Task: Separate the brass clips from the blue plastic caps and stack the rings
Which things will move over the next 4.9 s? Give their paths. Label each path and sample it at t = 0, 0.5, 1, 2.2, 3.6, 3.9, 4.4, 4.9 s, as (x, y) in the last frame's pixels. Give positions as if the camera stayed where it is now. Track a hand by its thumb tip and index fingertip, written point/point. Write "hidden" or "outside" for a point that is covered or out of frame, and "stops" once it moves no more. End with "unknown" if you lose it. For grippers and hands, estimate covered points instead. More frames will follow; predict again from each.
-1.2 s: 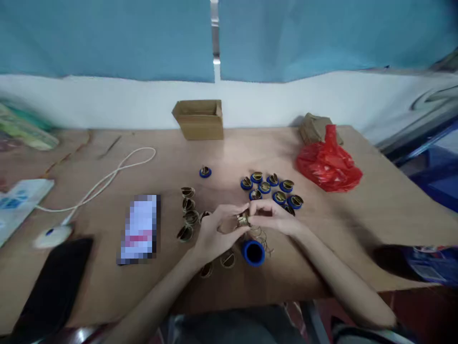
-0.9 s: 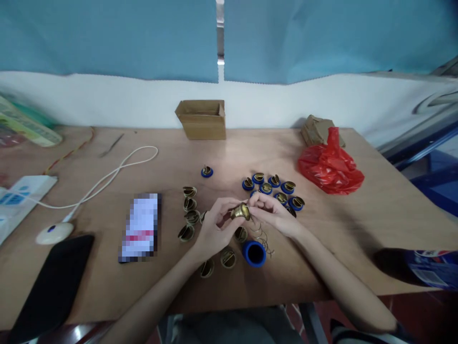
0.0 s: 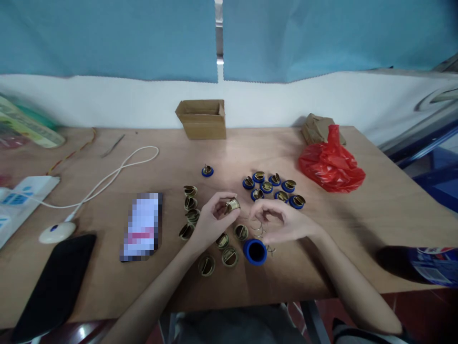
brass clip: (232, 204) (235, 206) (243, 208) (243, 209) (239, 204) (237, 206) (235, 209) (241, 211)
blue plastic ring: (256, 251) (255, 239) (241, 208) (243, 210) (238, 207) (236, 208) (236, 210) (239, 212)
left hand: (238, 209)/(235, 197) (242, 212)/(239, 200) (243, 215)/(241, 193) (241, 207)/(245, 205) (243, 216)/(240, 198) (241, 216)/(239, 199) (241, 218)/(239, 203) (244, 220)/(240, 208)
right hand: (259, 245)/(252, 222) (259, 255)/(245, 234) (242, 219)/(237, 200) (249, 205)/(247, 199) (252, 203)/(250, 195) (251, 201)/(248, 197) (244, 208)/(237, 206) (243, 208)/(243, 211)

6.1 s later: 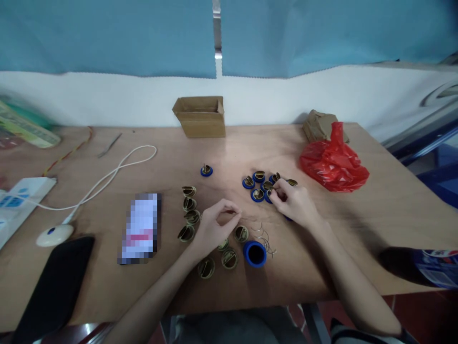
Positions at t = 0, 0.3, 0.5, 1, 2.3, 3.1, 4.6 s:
brass clip: (241, 233) (241, 233) (241, 233) (241, 233) (232, 211) (239, 206) (242, 206)
blue plastic ring: (255, 253) (255, 253) (255, 253) (255, 253) (255, 233) (239, 206) (243, 206)
left hand: (238, 214)/(238, 213) (245, 228)/(246, 224) (244, 233)/(245, 223) (241, 244)/(248, 229) (241, 217)/(233, 210) (235, 209)/(239, 197) (241, 212)/(243, 203)
right hand: (274, 191)/(276, 195) (275, 200)/(279, 203) (272, 197)/(273, 200) (271, 190)/(274, 194) (262, 252)/(244, 226) (245, 214)/(241, 194) (249, 210)/(246, 197)

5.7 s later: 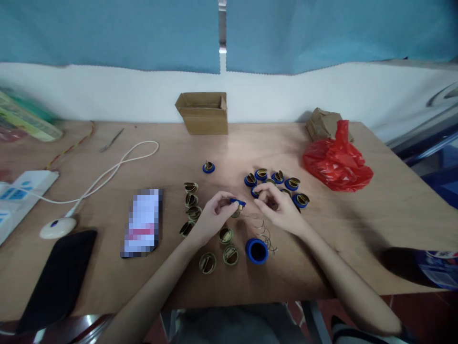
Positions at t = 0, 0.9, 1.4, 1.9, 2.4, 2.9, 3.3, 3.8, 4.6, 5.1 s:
blue plastic ring: (238, 203) (235, 202) (236, 202) (237, 203) (237, 203) (236, 202) (240, 207) (241, 209) (245, 211) (245, 210)
left hand: (240, 204)/(235, 201) (238, 202)/(234, 200) (239, 204)/(235, 201) (240, 205)/(236, 202) (239, 205)/(235, 201) (239, 204)/(235, 201) (243, 216)/(235, 202) (246, 218)/(238, 202) (247, 220)/(247, 198) (247, 220)/(246, 199)
right hand: (256, 202)/(254, 194) (252, 217)/(256, 215) (250, 216)/(257, 209) (249, 215)/(256, 213) (253, 210)/(256, 212) (247, 220)/(254, 214) (249, 218)/(255, 215) (250, 204)/(262, 214) (248, 203)/(252, 211) (246, 203)/(253, 212)

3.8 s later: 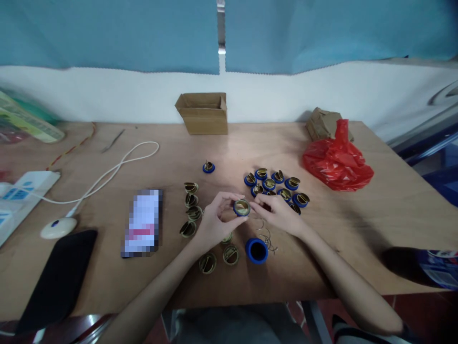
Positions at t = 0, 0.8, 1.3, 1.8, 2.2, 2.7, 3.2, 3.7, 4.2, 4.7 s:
brass clip: (241, 206) (244, 211) (243, 210) (243, 211) (244, 208) (245, 210) (245, 211) (245, 208) (243, 205) (234, 200)
blue plastic ring: (241, 208) (245, 211) (245, 210) (246, 211) (245, 211) (245, 213) (245, 213) (245, 210) (242, 207) (236, 200)
left hand: (246, 218)/(238, 202) (247, 219)/(247, 198) (247, 219)/(246, 199) (246, 220)/(246, 200) (242, 213)/(246, 197) (242, 209)/(248, 206) (243, 210)/(247, 205) (244, 211)/(245, 205) (244, 214)/(241, 197) (241, 208)/(235, 194)
right hand: (250, 204)/(262, 214) (248, 203)/(252, 210) (246, 203)/(253, 212) (245, 206)/(255, 214) (246, 203)/(250, 211) (244, 205)/(251, 212) (246, 208)/(252, 211) (247, 204)/(252, 210) (249, 206)/(250, 208) (249, 216)/(241, 205)

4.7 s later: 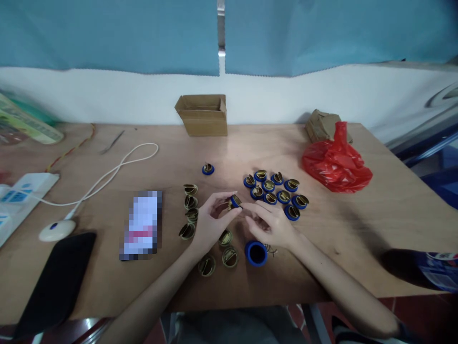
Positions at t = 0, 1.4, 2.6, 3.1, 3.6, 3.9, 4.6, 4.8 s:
brass clip: (233, 202) (235, 180) stops
blue plastic ring: (235, 202) (235, 182) stops
brass clip: (225, 237) (225, 236) (240, 211) (243, 208) stops
blue plastic ring: (256, 253) (256, 253) (239, 211) (242, 209) (242, 208) stops
left hand: (240, 210)/(234, 196) (231, 243)/(234, 229) (243, 221)/(240, 206) (238, 211)/(239, 194) (239, 210)/(240, 194) (238, 208)/(241, 197) stops
right hand: (249, 218)/(241, 207) (253, 233)/(250, 223) (240, 223)/(234, 204) (242, 217)/(237, 200) (241, 219)/(236, 199) (247, 213)/(240, 199) (247, 211)/(242, 199) (248, 209)/(243, 201)

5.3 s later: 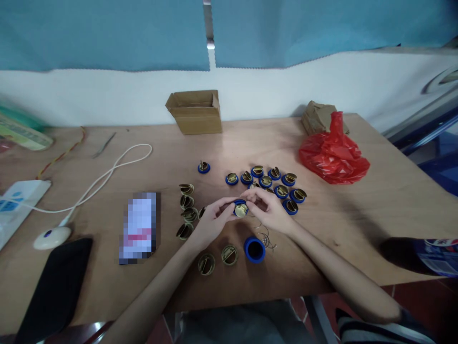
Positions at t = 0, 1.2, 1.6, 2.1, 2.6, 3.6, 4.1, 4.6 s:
left hand: (238, 204)/(242, 201) (238, 205)/(241, 201) (244, 212)/(243, 200) (239, 206)/(243, 201) (241, 210)/(245, 200) (240, 207)/(240, 198) (240, 206)/(239, 204) (243, 217)/(236, 206)
right hand: (248, 203)/(242, 198) (246, 202)/(243, 204) (247, 201)/(244, 198) (247, 203)/(244, 199) (249, 204)/(242, 199) (246, 206)/(243, 195) (243, 208)/(243, 203) (262, 227)/(262, 216)

